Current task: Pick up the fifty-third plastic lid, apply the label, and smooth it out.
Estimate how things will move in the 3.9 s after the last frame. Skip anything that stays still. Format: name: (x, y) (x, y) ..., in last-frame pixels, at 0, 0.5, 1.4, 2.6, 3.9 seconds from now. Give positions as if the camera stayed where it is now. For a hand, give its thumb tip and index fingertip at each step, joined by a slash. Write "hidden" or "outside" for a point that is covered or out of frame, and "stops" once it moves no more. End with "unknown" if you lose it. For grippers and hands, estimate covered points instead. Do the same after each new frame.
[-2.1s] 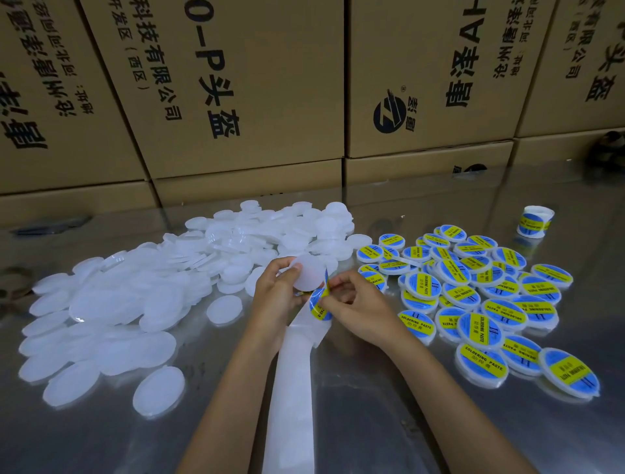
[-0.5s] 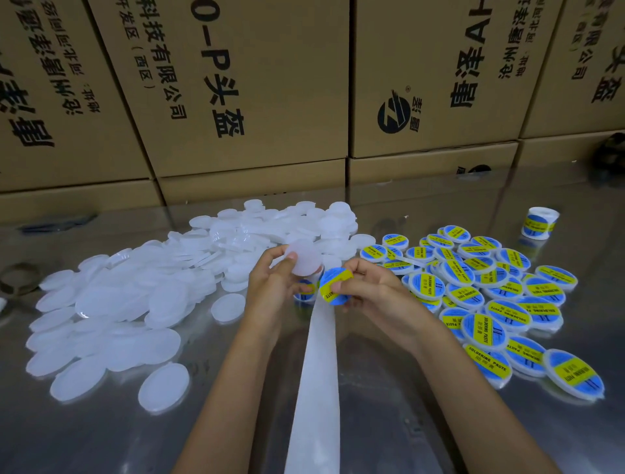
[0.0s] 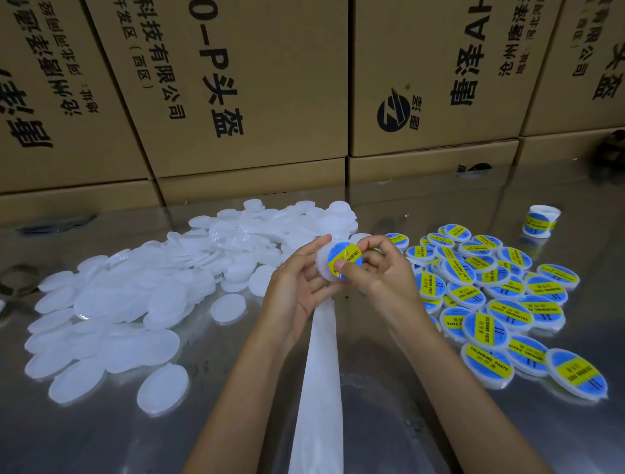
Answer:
white plastic lid: (335, 261) (340, 262) (341, 265) (343, 273) (324, 269)
round blue and yellow label: (345, 260) (343, 263) (342, 265) (343, 272) (326, 268)
left hand: (316, 256)/(331, 239) (323, 271)/(338, 242) (325, 254)/(338, 241) (349, 279)/(342, 254) (313, 247)/(308, 258)
right hand: (337, 263)/(355, 252) (334, 266)/(353, 256) (332, 259)/(365, 280) (361, 251)/(361, 282) (320, 270)/(350, 295)

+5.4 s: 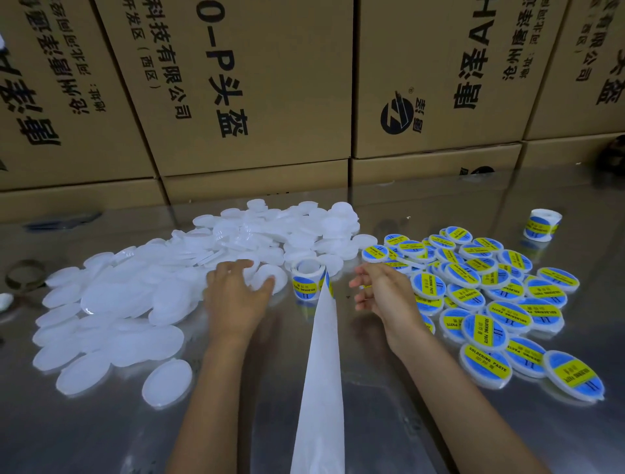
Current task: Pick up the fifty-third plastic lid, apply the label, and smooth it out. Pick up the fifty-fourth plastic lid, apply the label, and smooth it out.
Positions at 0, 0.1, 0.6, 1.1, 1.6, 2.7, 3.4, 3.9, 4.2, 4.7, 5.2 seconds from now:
white plastic lid: hidden hidden (257, 259) (300, 265) (279, 262) (293, 271) (281, 260) (330, 272) (336, 270) stops
round blue and yellow label: hidden hidden hidden (324, 284) (328, 297) (322, 301) (349, 277) (344, 267) (344, 270) stops
label roll with white backing strip: (323, 366) (323, 366) (323, 366) (320, 367) (318, 368) (305, 370) (298, 368) (305, 365) stops
left hand: (269, 277)/(250, 265) (285, 281)/(258, 265) (271, 268)/(248, 249) (301, 270)/(293, 262) (283, 271)/(274, 248) (315, 275)/(296, 253) (294, 257)/(285, 240) (321, 259)/(338, 241) (320, 257)/(340, 246) stops
right hand: (364, 268)/(353, 273) (361, 271)/(349, 276) (355, 272)/(348, 277) (321, 289)/(331, 261) (322, 308)/(326, 275) (318, 299)/(328, 291) (346, 281)/(353, 273) (340, 265)/(344, 253) (336, 269)/(344, 257) (332, 273)/(342, 261) (332, 274)/(342, 261)

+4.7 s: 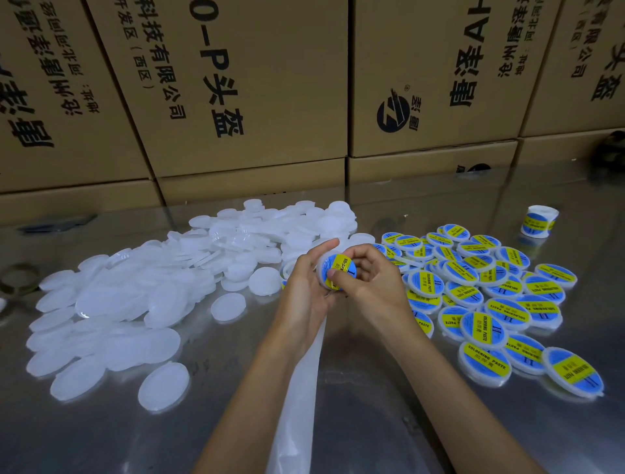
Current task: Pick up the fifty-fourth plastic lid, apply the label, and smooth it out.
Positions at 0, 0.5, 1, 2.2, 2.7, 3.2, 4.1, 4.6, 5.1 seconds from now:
white plastic lid: (335, 271) (336, 270) (336, 270) (328, 273) (328, 283) (341, 276) (328, 277) (320, 280) (330, 272)
round blue and yellow label: (339, 271) (338, 270) (338, 270) (329, 272) (328, 282) (341, 275) (328, 276) (320, 279) (330, 271)
left hand: (321, 257)/(339, 243) (322, 257)/(339, 245) (324, 256)/(339, 243) (319, 254)/(312, 264) (327, 262)/(323, 265) (338, 273)/(340, 253) (322, 265)/(326, 256) (316, 258)/(320, 258) (337, 289)/(338, 252)
right hand: (330, 273)/(339, 260) (330, 274)/(340, 260) (329, 270)/(346, 255) (331, 262)/(360, 293) (330, 259)/(355, 293) (357, 253)/(372, 293) (333, 262)/(345, 298) (332, 265)/(337, 303) (333, 258)/(346, 300)

